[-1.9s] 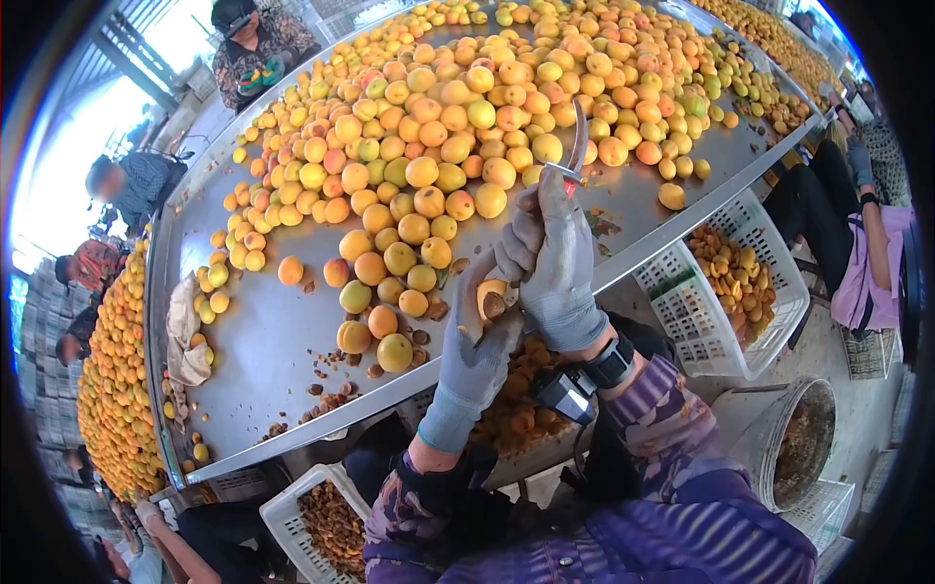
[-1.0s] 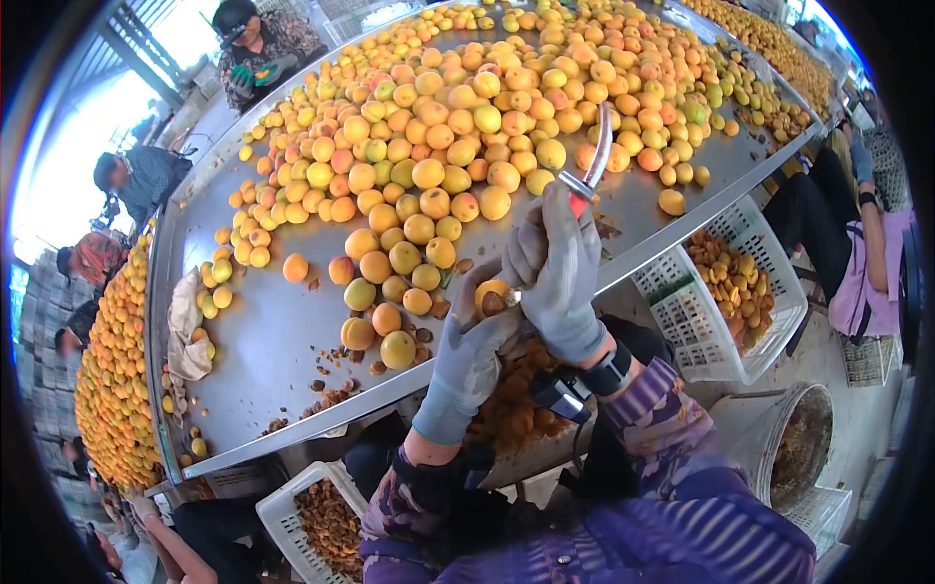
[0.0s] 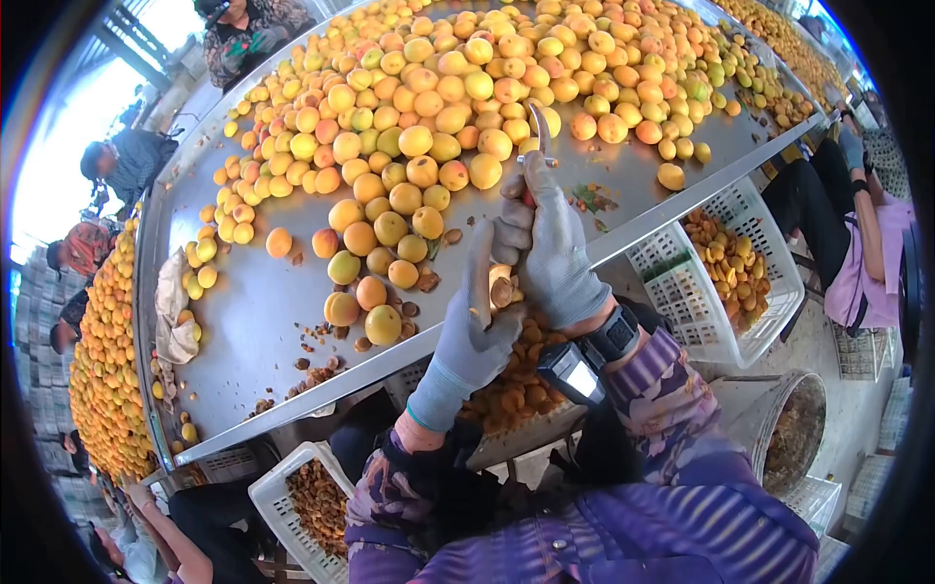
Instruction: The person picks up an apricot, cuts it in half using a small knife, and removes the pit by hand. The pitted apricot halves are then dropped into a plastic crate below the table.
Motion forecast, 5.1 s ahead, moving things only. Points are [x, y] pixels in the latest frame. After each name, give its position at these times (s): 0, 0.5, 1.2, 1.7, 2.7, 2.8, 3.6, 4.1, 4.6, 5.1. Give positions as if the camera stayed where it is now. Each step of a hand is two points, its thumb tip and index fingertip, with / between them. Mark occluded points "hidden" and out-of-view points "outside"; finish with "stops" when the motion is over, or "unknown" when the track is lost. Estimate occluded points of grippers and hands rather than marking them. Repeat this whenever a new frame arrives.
small curved knife with red handle: [539, 159] [528, 184] [475, 209] [469, 216] [447, 244] [450, 243] [480, 229] [471, 229] [453, 266] [462, 257]
orange apricot half: [500, 286] [498, 290] [433, 244] [435, 237] [422, 255] [420, 278] hidden hidden hidden hidden
yellow-orange apricot: [403, 273] [403, 273] hidden hidden hidden hidden hidden [383, 240] [408, 247] [430, 258]
left hand: [519, 316]/[491, 227] [513, 312]/[495, 231] [452, 257]/[428, 214] [429, 247]/[419, 214] [383, 248]/[407, 239] [366, 240]/[394, 235] [405, 286]/[392, 254] [351, 240]/[371, 212] [398, 264]/[399, 206] [422, 277]/[432, 232]
right hand: [543, 159]/[518, 193] [536, 171]/[508, 201] [464, 214]/[462, 239] [451, 236]/[458, 242] [429, 279]/[445, 251] [434, 277]/[441, 253] [470, 256]/[478, 266] [475, 242]/[462, 261] [461, 288]/[439, 288] [473, 282]/[458, 284]

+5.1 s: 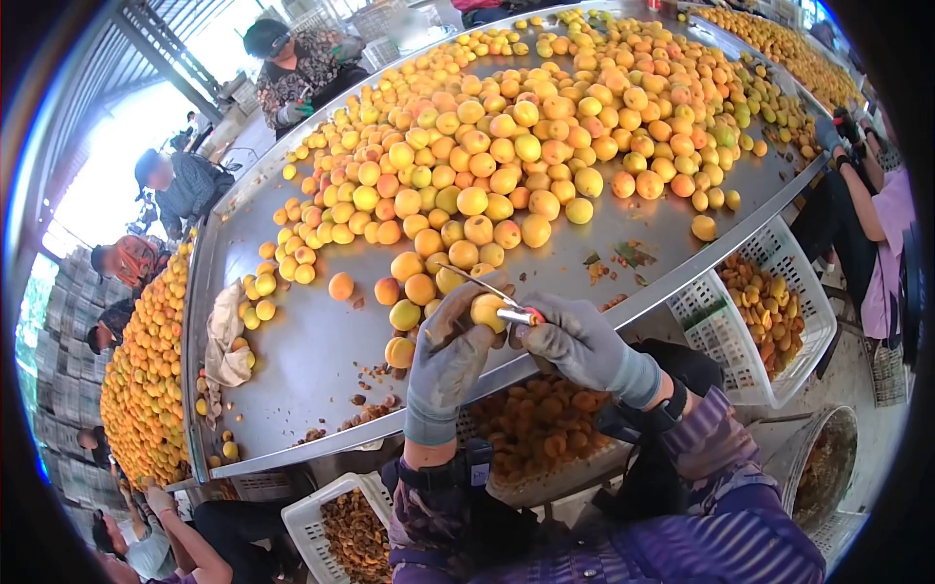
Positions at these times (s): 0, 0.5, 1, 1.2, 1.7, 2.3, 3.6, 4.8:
small curved knife with red handle: [519, 312] [521, 315] [498, 306] [517, 285] [507, 323] [499, 323] [492, 331] [489, 340]
yellow-orange apricot: [489, 311] [485, 312] [476, 304] [467, 305] [466, 306] [464, 306] [431, 297] [444, 305]
left hand: [485, 328]/[492, 289] [493, 324]/[499, 293] [479, 307]/[486, 283] [462, 304]/[476, 276] [468, 327]/[467, 266] [471, 318]/[461, 266] [396, 302]/[427, 273] [417, 301]/[454, 278]
right hand: [528, 334]/[514, 335] [524, 329]/[513, 339] [497, 325]/[508, 308] [514, 297]/[531, 285] [507, 345]/[499, 332] [494, 345]/[494, 328] [491, 349]/[507, 334] [495, 355]/[492, 374]

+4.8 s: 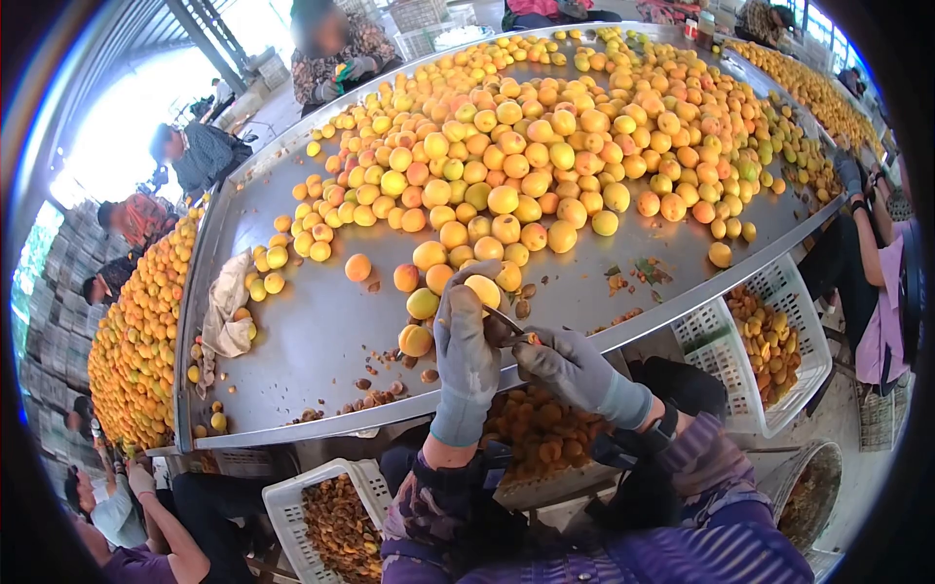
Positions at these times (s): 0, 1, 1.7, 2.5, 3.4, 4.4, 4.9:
small curved knife with red handle: [520, 334] [529, 301] [554, 322] [685, 246] [653, 237] [659, 236] [559, 272]
yellow-orange apricot: [481, 293] [519, 313] [502, 315] [579, 328] [571, 335] [550, 338] [550, 335]
left hand: [457, 286]/[492, 269] [491, 309]/[525, 283] [461, 285]/[513, 285] [587, 347]/[589, 301] [585, 355]/[582, 311] [551, 305]/[532, 284] [542, 310]/[516, 272]
right hand: [526, 349]/[517, 368] [517, 324]/[525, 307] [558, 334]/[544, 334] [667, 243]/[636, 254] [644, 241]/[607, 260] [656, 228]/[620, 253] [544, 291]/[548, 293]

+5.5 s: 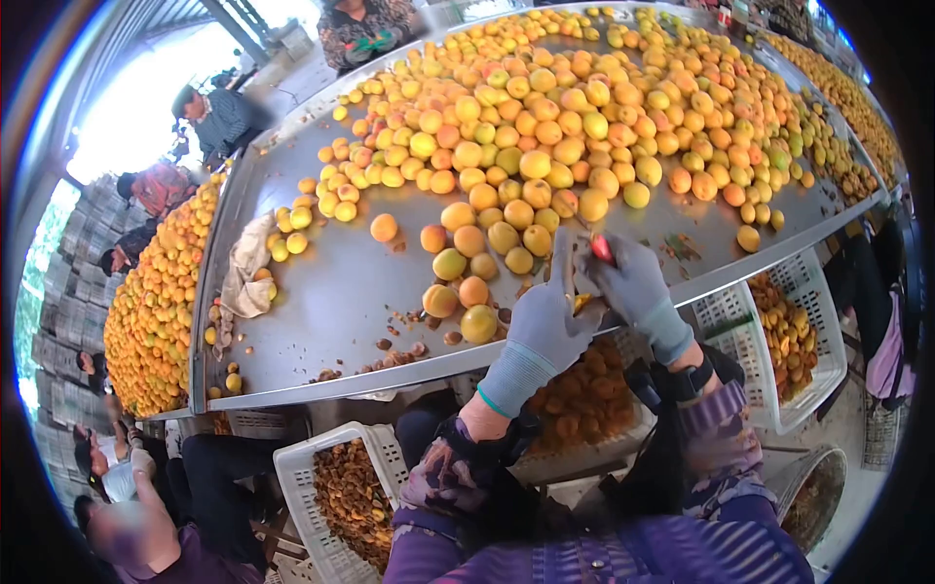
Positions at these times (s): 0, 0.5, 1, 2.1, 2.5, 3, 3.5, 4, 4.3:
small curved knife with red handle: [595, 239] [605, 236] [593, 247] [575, 284] [566, 279] [566, 271] [611, 224] [579, 278] [576, 282]
large yellow-green apricot: [478, 324] [477, 319] [493, 277] [540, 280] [535, 277] [541, 268] [527, 262] stops
left hand: [595, 311]/[553, 234] [497, 320]/[466, 300] [509, 289]/[487, 245] [567, 293]/[555, 258] [565, 287]/[550, 253] [558, 265]/[554, 244] [520, 259]/[537, 237] [547, 279]/[536, 229] [551, 282]/[536, 229]
right hand: [588, 267]/[594, 262] [594, 259]/[610, 263] [595, 262]/[577, 280] [567, 308]/[569, 288] [559, 293]/[565, 276] [584, 274]/[589, 248] [607, 234]/[627, 225] [577, 301]/[575, 287] [571, 307]/[574, 291]

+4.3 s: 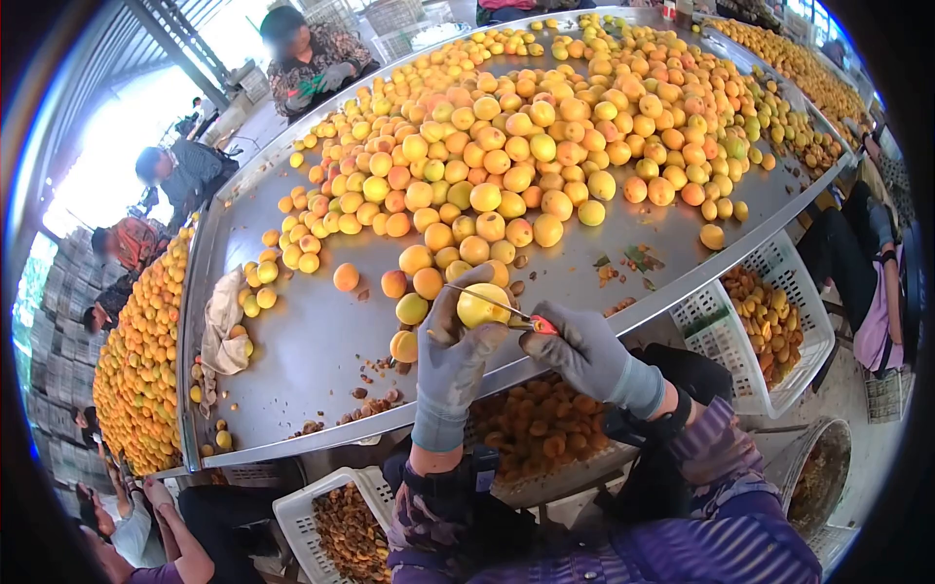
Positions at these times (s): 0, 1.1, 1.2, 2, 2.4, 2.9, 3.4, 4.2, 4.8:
small curved knife with red handle: [529, 321] [521, 332] [524, 325] [523, 332] [525, 330] [525, 332] [519, 334] [518, 335] [561, 250]
large yellow-green apricot: [484, 307] [483, 309] [486, 303] [486, 307] [486, 308] [482, 308] [478, 310] [477, 302] [529, 310]
left hand: [499, 328]/[484, 272] [505, 325]/[479, 274] [463, 313]/[476, 271] [470, 327]/[491, 276] [491, 332]/[477, 272] [506, 330]/[474, 273] [491, 320]/[464, 272] [482, 318]/[458, 269] [549, 330]/[514, 274]
right hand: [525, 348]/[529, 329] [517, 357]/[522, 337] [517, 350]/[521, 334] [521, 355]/[518, 325] [520, 356]/[522, 338] [523, 358]/[519, 331] [517, 358]/[523, 329] [522, 353]/[526, 359] [551, 287]/[540, 274]

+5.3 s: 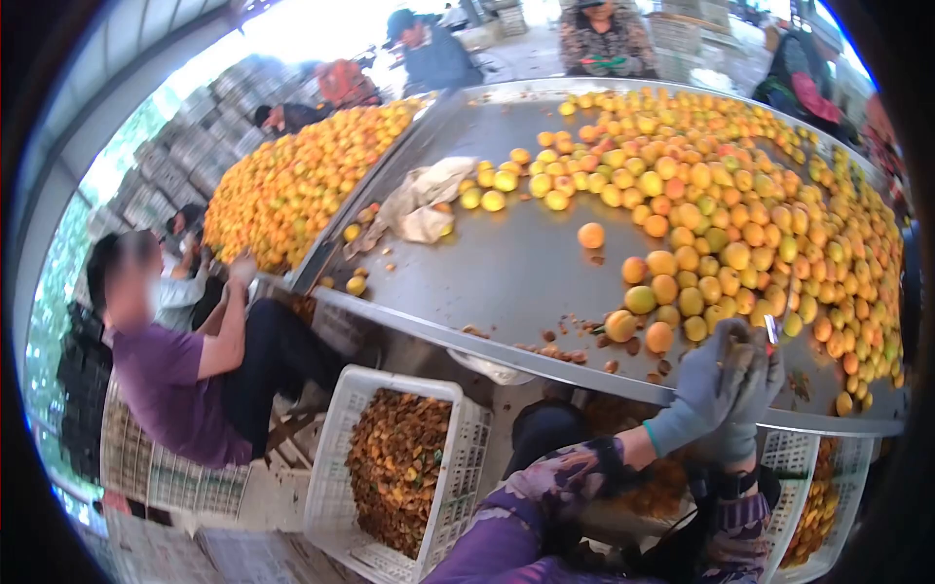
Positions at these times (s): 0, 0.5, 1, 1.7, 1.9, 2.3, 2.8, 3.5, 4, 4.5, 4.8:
small curved knife with red handle: [771, 334] [752, 343] [786, 356] [854, 359] [857, 365] [838, 384] [832, 345] [814, 348] [801, 355] [757, 350] [760, 379]
large yellow-green apricot: [749, 362] [735, 363] [721, 363] [753, 372] [752, 383] [746, 381] [739, 379] [745, 381] [751, 380] [737, 372] [739, 416]
left hand: [745, 350]/[738, 327] [714, 340]/[729, 337] [713, 312]/[740, 350] [755, 371]/[763, 338] [753, 403]/[767, 356] [751, 408]/[760, 372] [743, 405]/[758, 350] [738, 408]/[764, 348] [751, 405]/[772, 352] [742, 335]/[748, 343] [735, 360]/[736, 339]
right hand: [755, 342]/[750, 327] [736, 336]/[743, 346] [765, 357]/[764, 353] [843, 348]/[827, 352] [853, 355]/[826, 358] [824, 386]/[808, 365] [830, 345]/[800, 343] [819, 342]/[789, 346] [806, 342]/[785, 348] [740, 368]/[744, 362] [748, 401]/[744, 393]

